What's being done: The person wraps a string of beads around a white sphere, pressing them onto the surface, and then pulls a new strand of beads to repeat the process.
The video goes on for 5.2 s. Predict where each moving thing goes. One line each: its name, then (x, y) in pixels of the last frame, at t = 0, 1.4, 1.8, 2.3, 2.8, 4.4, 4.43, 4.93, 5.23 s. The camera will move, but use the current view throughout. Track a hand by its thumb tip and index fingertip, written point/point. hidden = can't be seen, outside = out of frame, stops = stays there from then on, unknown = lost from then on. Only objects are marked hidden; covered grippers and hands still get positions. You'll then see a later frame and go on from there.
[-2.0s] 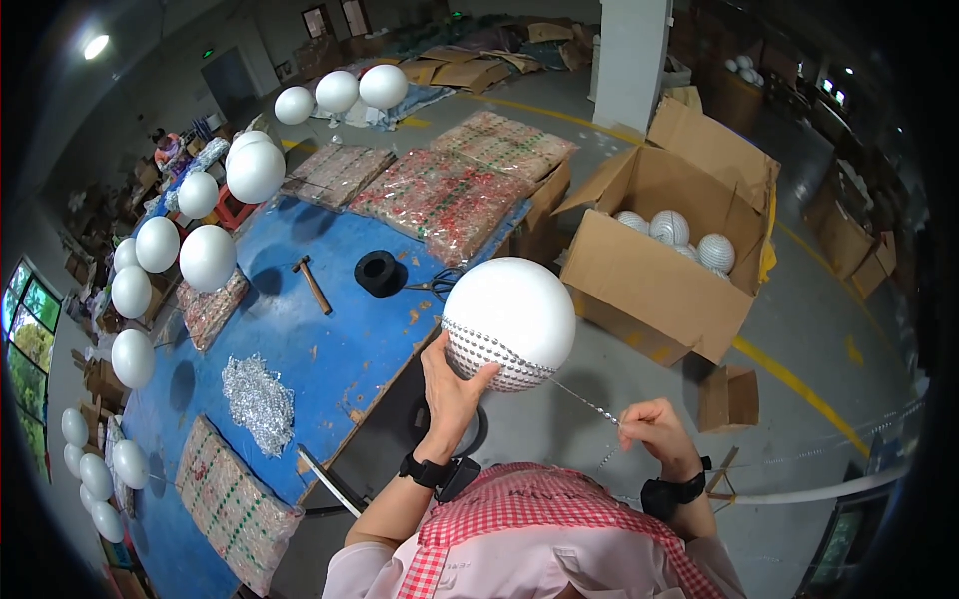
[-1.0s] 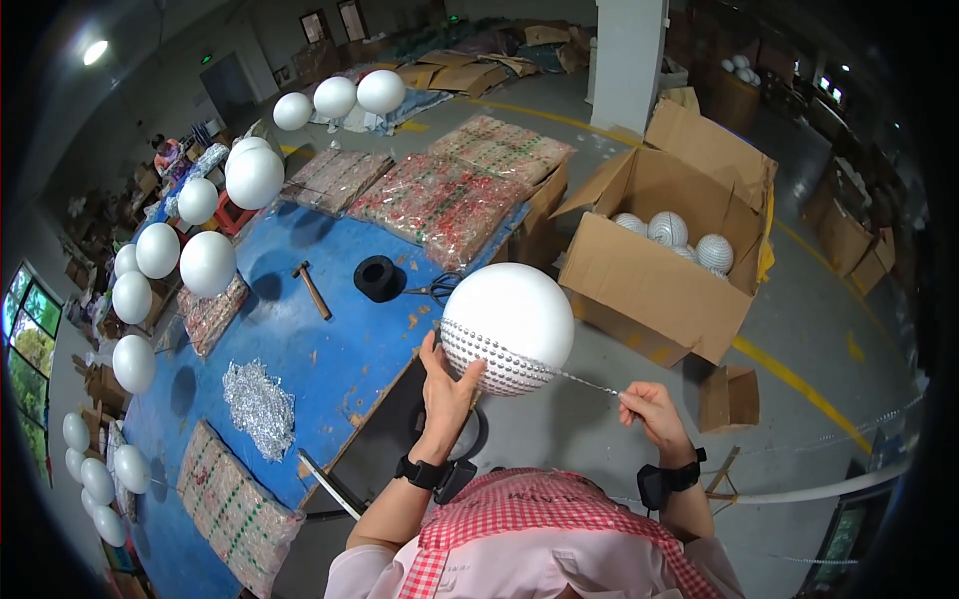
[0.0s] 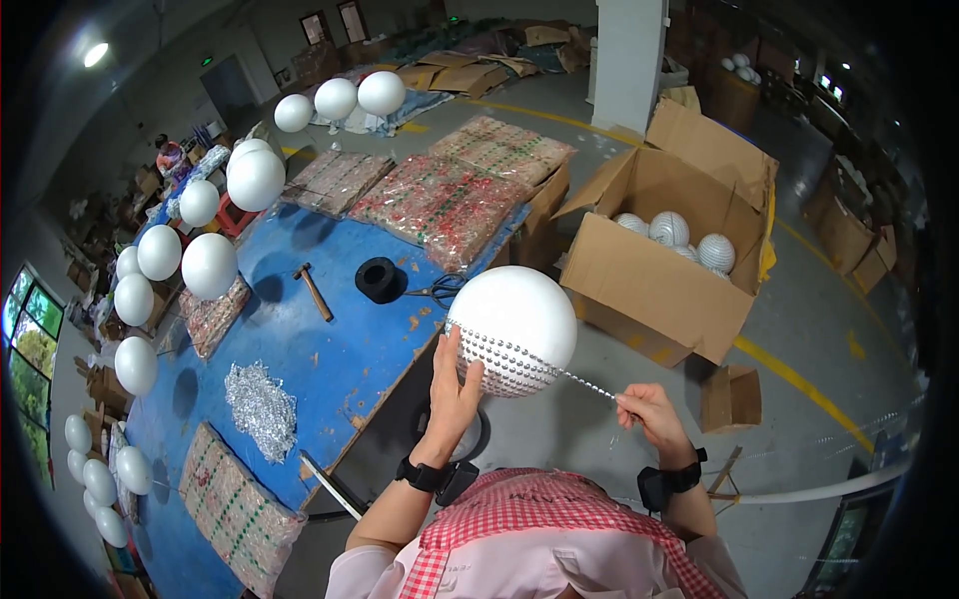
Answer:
left hand: (483, 364)/(454, 330) (490, 348)/(448, 316) (488, 347)/(442, 322) (485, 348)/(452, 326) (505, 360)/(449, 322) (505, 367)/(450, 325) (505, 367)/(450, 325) (484, 359)/(456, 332) (488, 362)/(448, 329)
right hand: (619, 396)/(620, 411) (607, 398)/(609, 414) (610, 396)/(610, 411) (610, 393)/(611, 408) (646, 398)/(642, 414) (610, 422)/(610, 434) (609, 422)/(609, 434) (605, 400)/(603, 417) (609, 403)/(603, 418)

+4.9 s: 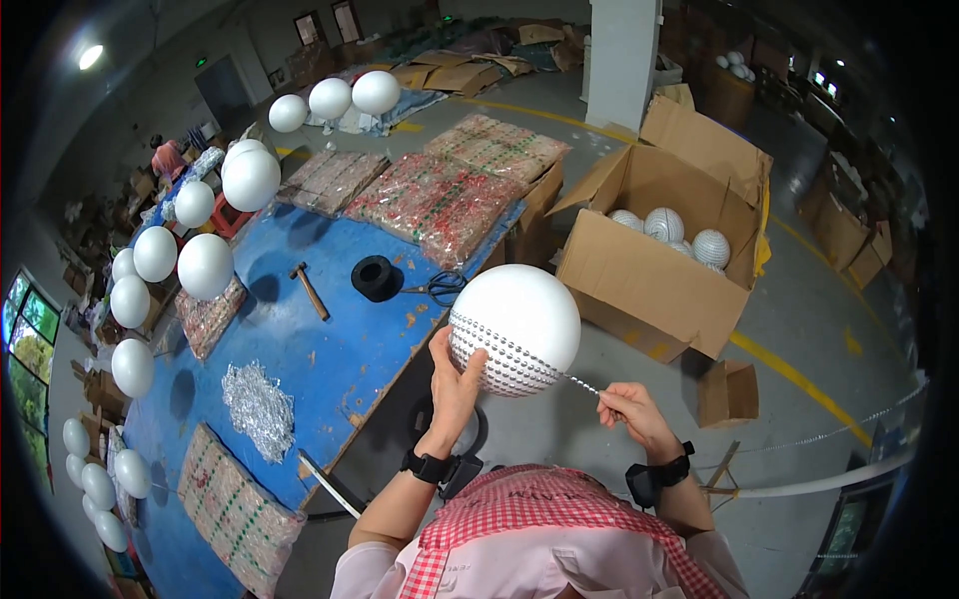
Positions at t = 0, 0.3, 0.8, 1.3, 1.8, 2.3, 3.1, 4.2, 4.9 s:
silver bead strand: (571, 379) (574, 381) (572, 385) (572, 378) (568, 384) (558, 378) (553, 374) (545, 370) hidden
left hand: (482, 354)/(453, 328) (485, 357)/(445, 324) (485, 358)/(446, 326) (485, 355)/(450, 329) (478, 355)/(449, 331) (468, 350)/(452, 329) (483, 366)/(437, 331) (468, 358)/(443, 336) (460, 355)/(419, 328)
right hand: (603, 393)/(601, 411) (607, 396)/(602, 412) (606, 407)/(601, 415) (604, 393)/(601, 400) (599, 402)/(596, 408) (578, 385)/(579, 395) (565, 380)/(566, 390) (557, 373)/(557, 383) (690, 382)/(678, 397)

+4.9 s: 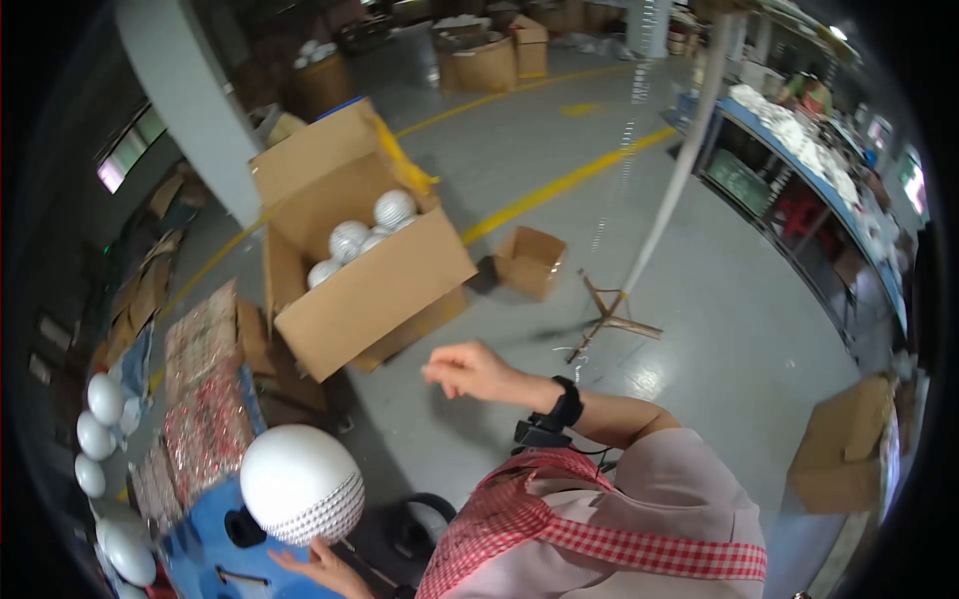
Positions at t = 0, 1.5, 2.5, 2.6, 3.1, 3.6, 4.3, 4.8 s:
silver bead strand: (635, 112) (620, 87) (452, 353) (457, 351) (436, 406) (420, 447) (431, 422) (419, 488)
left hand: (304, 536)/(274, 547) (319, 522)/(306, 512) (481, 456)/(490, 420) (463, 463)/(478, 453) (437, 489)/(456, 496) (451, 492)/(458, 495) (419, 532)/(432, 540) (437, 492)/(452, 492)

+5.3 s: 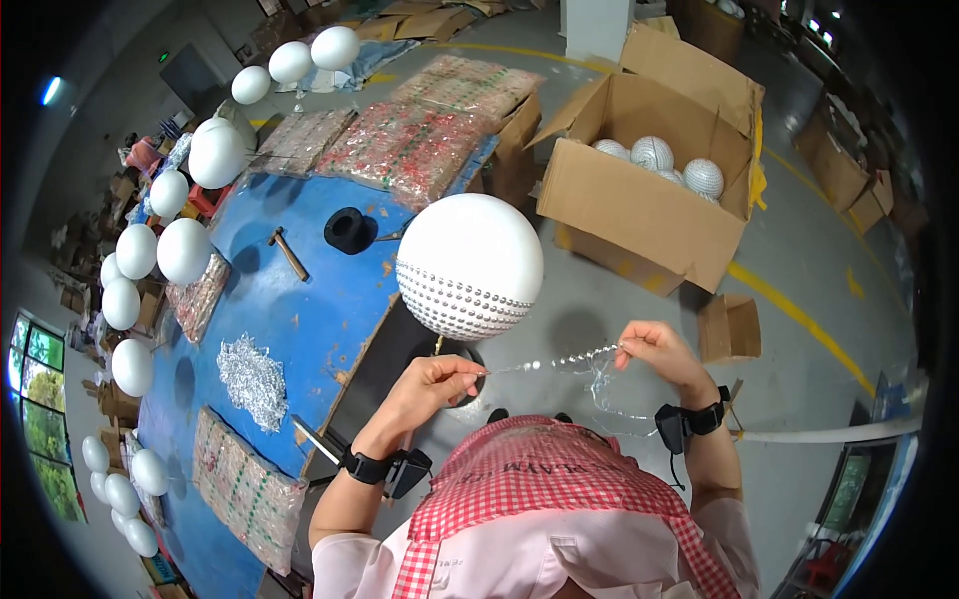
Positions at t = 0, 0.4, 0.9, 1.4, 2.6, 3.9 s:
silver bead strand: (569, 359) (573, 384) (547, 358) (536, 346) (531, 353) (519, 332)
left hand: (474, 377)/(484, 375) (541, 382)/(553, 379) (518, 347)/(527, 347) (524, 340)/(530, 332) (474, 312)/(402, 250) (492, 315)/(419, 245)
right hand: (623, 346)/(619, 356) (571, 370)/(554, 348) (553, 353)/(549, 348) (549, 356)/(549, 349) (521, 312)/(522, 315) (510, 305)/(511, 309)

